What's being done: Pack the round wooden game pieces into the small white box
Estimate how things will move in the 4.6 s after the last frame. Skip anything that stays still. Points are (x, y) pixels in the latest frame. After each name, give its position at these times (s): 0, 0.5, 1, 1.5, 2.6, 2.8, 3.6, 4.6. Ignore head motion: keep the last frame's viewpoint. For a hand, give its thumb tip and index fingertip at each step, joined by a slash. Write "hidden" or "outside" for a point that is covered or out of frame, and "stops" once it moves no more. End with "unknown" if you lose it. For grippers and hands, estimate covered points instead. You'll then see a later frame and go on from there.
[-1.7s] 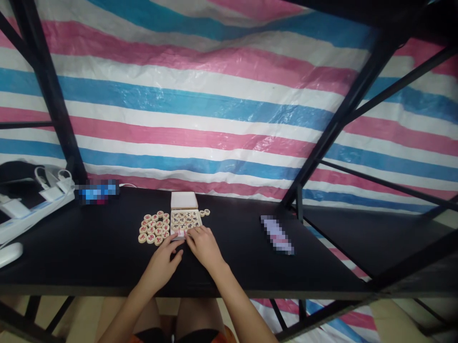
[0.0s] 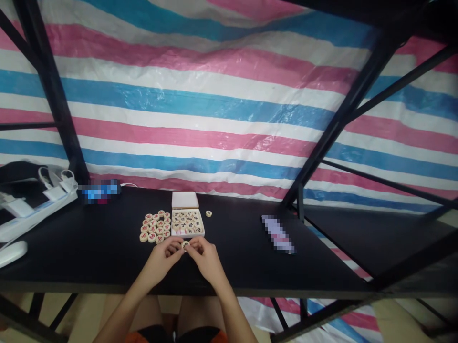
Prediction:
round wooden piece with black character: (185, 246) (185, 245) (185, 245) (184, 242) (187, 237) (184, 232) hidden (185, 231)
round wooden piece with black character: (209, 213) (209, 213) (209, 213) (209, 213) (209, 213) (209, 213) (209, 213) (187, 244)
right hand: (187, 246)/(188, 249) (190, 243)/(186, 243) (188, 246)/(183, 243) (186, 250)/(183, 242) (190, 242)/(184, 237) (187, 236)/(183, 232) (182, 239)/(179, 240) (183, 247)/(188, 244)

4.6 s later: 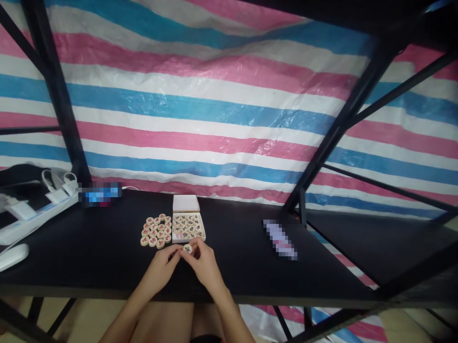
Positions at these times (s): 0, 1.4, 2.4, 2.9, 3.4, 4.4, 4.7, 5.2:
round wooden piece with black character: (188, 249) (185, 251) (184, 250) (178, 234) stops
round wooden piece with red character: (144, 241) (144, 241) (144, 241) (144, 241) (144, 241) (141, 247) (184, 250) (187, 248)
left hand: (181, 251)/(188, 250) (183, 255)/(188, 249) (184, 253)/(186, 248) (176, 238)/(178, 236) (177, 238)/(180, 238) (144, 252)/(147, 249) (183, 257)/(187, 249) (186, 252)/(188, 246)

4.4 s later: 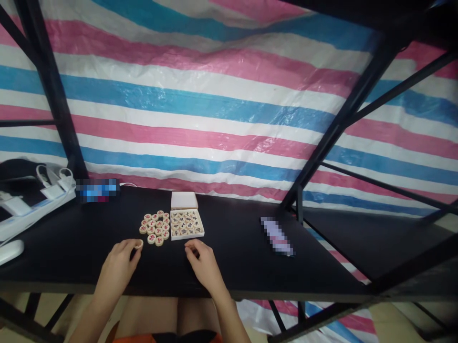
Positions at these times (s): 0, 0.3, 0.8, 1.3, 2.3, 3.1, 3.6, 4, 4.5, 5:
round wooden piece with red character: (139, 244) (183, 247) (186, 245) (184, 245) (185, 244) (184, 245) (199, 225) (195, 210) stops
left hand: (143, 248)/(145, 246) (182, 253)/(186, 245) (185, 248)/(187, 243) (183, 248)/(185, 243) (182, 248)/(184, 244) (184, 247)/(185, 243) (181, 248)/(186, 241) (180, 250)/(186, 238) (172, 247)/(177, 240) (152, 242)/(151, 238)
right hand: (188, 248)/(184, 248) (184, 248)/(180, 246) (187, 244)/(184, 241) (187, 245)/(183, 243) (185, 248)/(183, 244) (185, 249)/(183, 243) (195, 226)/(195, 221) (196, 210)/(194, 211) (203, 219)/(199, 214) (189, 250)/(185, 248)

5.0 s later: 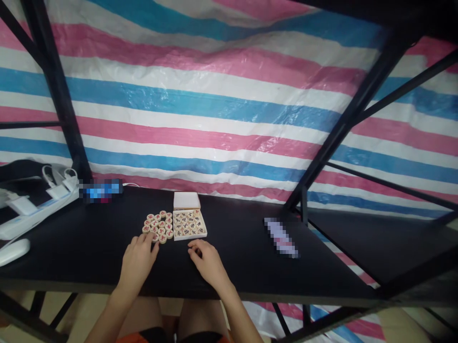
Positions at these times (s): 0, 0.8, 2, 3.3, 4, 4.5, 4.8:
round wooden piece with red character: (155, 237) (190, 247) (191, 249) (191, 212) stops
left hand: (154, 242)/(154, 238) (186, 250)/(189, 247) (188, 251)/(190, 248) (181, 248)/(187, 242) (181, 248)/(187, 244) (175, 243)/(180, 237) (162, 244)/(162, 238)
right hand: (191, 250)/(187, 248) (192, 248)/(187, 246) (193, 252)/(191, 251) (191, 214)/(192, 213) (193, 214)/(193, 213) (205, 242)/(203, 231) (209, 241)/(207, 229)

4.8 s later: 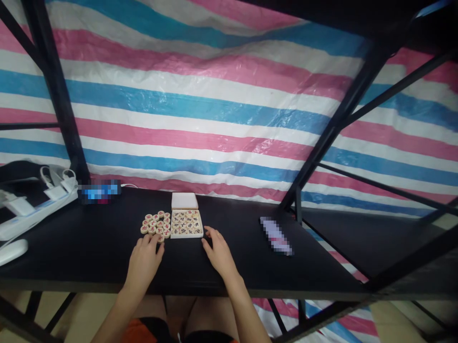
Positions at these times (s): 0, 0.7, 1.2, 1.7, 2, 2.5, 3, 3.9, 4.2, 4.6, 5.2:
round wooden piece with red character: (161, 238) (183, 245) (183, 248) stops
left hand: (160, 243)/(159, 238) (181, 249)/(182, 249) (183, 249)/(185, 245) (182, 249)/(183, 249) (183, 248)/(185, 248) (183, 248)/(184, 247) (185, 252)/(186, 246) (181, 251)/(183, 249) (181, 255)/(185, 255) (182, 251)/(184, 248) (184, 252)/(184, 249)
right hand: (206, 239)/(204, 228) (186, 247)/(184, 245) (186, 247)/(184, 245) (186, 247)/(182, 249) (186, 251)/(184, 246) (188, 252)/(186, 251) (187, 252)/(186, 251) (186, 254)/(185, 249) (185, 250)/(184, 251) (187, 253)/(185, 248) (188, 255)/(183, 247)

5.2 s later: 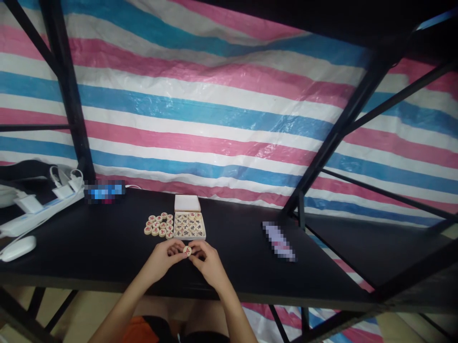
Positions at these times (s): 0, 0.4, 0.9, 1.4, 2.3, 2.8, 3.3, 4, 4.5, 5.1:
round wooden piece with red character: (188, 251) (178, 246) (182, 248) (189, 239) (189, 217) stops
round wooden piece with red character: (169, 234) (169, 234) (169, 234) (169, 235) (169, 236) (171, 244) (190, 250) stops
left hand: (188, 253)/(187, 251) (181, 245)/(181, 247) (182, 251)/(185, 248) (178, 243)/(183, 238) (171, 242)/(174, 236) (168, 249)/(170, 244) (189, 253)/(190, 252) (189, 252)/(190, 252) (189, 252)/(190, 243) (192, 253)/(195, 250)
right hand: (191, 256)/(187, 248) (186, 257)/(184, 250) (187, 256)/(182, 246) (192, 244)/(187, 241) (190, 221)/(189, 217) (193, 255)/(189, 252) (192, 250)/(189, 249) (194, 253)/(193, 252) (194, 254)/(191, 247) (195, 254)/(193, 253)

